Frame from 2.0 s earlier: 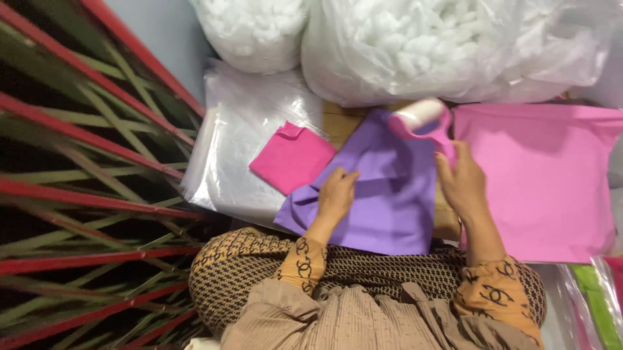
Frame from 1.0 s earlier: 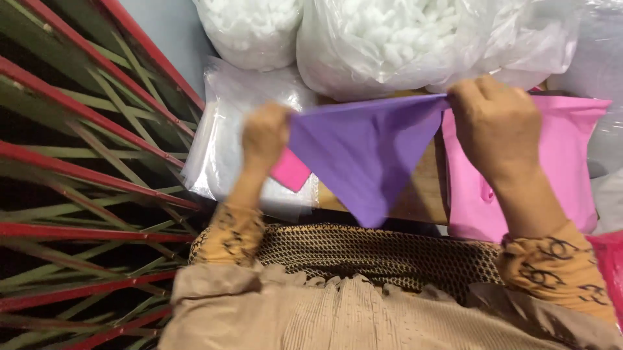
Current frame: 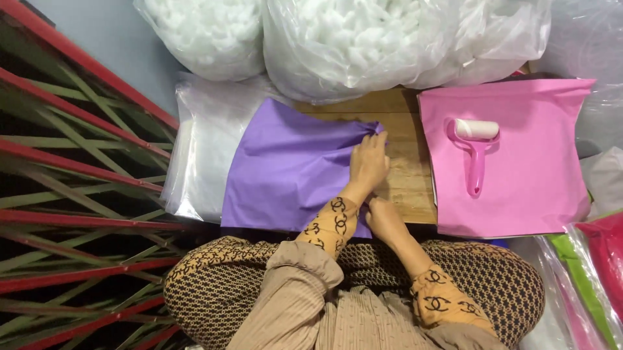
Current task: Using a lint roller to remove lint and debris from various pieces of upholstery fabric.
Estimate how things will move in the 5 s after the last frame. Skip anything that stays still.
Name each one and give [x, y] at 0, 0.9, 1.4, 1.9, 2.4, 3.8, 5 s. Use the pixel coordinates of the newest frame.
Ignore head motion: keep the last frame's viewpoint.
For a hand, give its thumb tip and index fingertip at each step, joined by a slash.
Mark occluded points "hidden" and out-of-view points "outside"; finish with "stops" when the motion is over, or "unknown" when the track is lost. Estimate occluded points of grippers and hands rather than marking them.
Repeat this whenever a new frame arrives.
purple fabric square: [300, 170] [334, 165] [326, 152] stops
pink lint roller: [476, 148] [476, 148] [476, 148] [476, 148] [402, 140] [419, 178] [371, 164]
left hand: [383, 158]/[385, 134] [262, 119]/[259, 118] [299, 143]/[283, 127] [299, 194]/[292, 172] [296, 198]/[289, 170] [315, 197]/[302, 161] [308, 194]/[296, 161]
right hand: [364, 213]/[366, 212] [400, 119]/[398, 122] [359, 142]/[371, 123] [459, 164]/[490, 179] [424, 162]/[432, 150] [427, 181]/[433, 172] [385, 168]/[384, 158]

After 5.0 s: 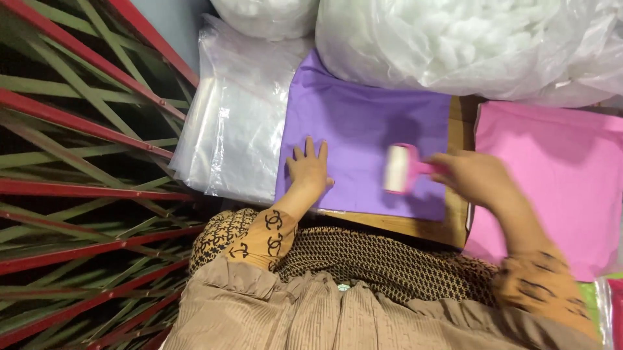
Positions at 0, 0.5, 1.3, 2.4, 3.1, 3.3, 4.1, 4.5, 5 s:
purple fabric square: [367, 146] [367, 146] [367, 146] [367, 146] [366, 151] [369, 163] [372, 159] stops
pink lint roller: [412, 168] [455, 157] [380, 166] [445, 189] [411, 184] [419, 207] [465, 176] [429, 143] [409, 114]
left hand: [330, 184]/[323, 144] [328, 186]/[325, 147] [339, 191]/[339, 148] [345, 200]/[355, 160] [323, 196]/[327, 159] [320, 207]/[321, 181] [356, 148]/[338, 131] [351, 149]/[342, 124] [350, 125]/[343, 104]
right hand: [431, 179]/[429, 166] [463, 163]/[460, 151] [405, 174]/[400, 158] [466, 210]/[465, 191] [414, 205]/[424, 201] [426, 235]/[434, 229] [473, 180]/[470, 171] [442, 150]/[438, 138] [428, 117]/[428, 107]

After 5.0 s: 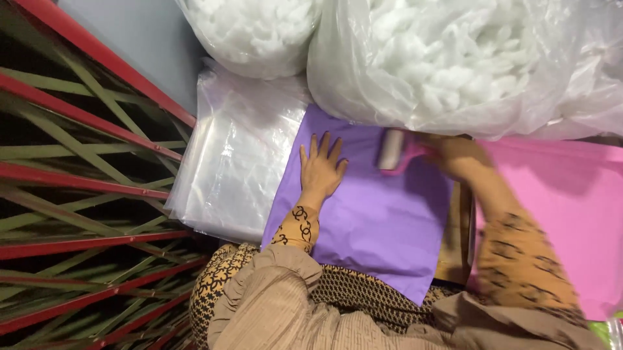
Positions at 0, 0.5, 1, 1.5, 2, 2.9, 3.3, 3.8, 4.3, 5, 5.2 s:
pink lint roller: [405, 151] [402, 144] [419, 148] [387, 189] [412, 218] [422, 227] [377, 233] [497, 227] [550, 210] [551, 220] [551, 220]
left hand: [347, 161]/[340, 140] [351, 158]/[345, 137] [347, 155]/[340, 134] [348, 179]/[340, 154] [345, 212]/[341, 189] [370, 192]/[374, 172] [331, 213]/[322, 191] [336, 224]/[323, 197] [381, 253]/[377, 247] [294, 179]/[281, 171] [288, 205]/[280, 201]
right hand: [424, 155]/[423, 144] [426, 143]/[426, 134] [437, 153]/[430, 137] [411, 202]/[406, 186] [440, 241]/[433, 223] [445, 243]/[439, 226] [405, 251]/[398, 234] [528, 257]/[528, 237] [500, 229]/[520, 213] [357, 232]/[348, 212] [328, 252]/[317, 232]

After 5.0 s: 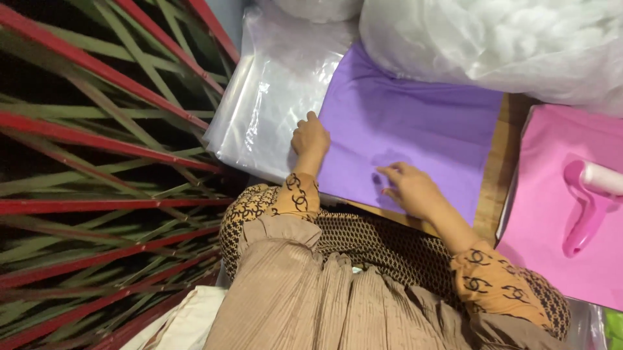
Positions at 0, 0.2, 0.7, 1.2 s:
purple fabric square: [409, 146] [406, 154] [433, 183] [463, 163]
left hand: [326, 134]/[315, 124] [318, 159]/[310, 155] [379, 166]/[390, 156] [400, 115]/[397, 116]
right hand: [385, 190]/[379, 170] [354, 205]/[346, 185] [398, 180]/[399, 171] [537, 166]/[540, 165]

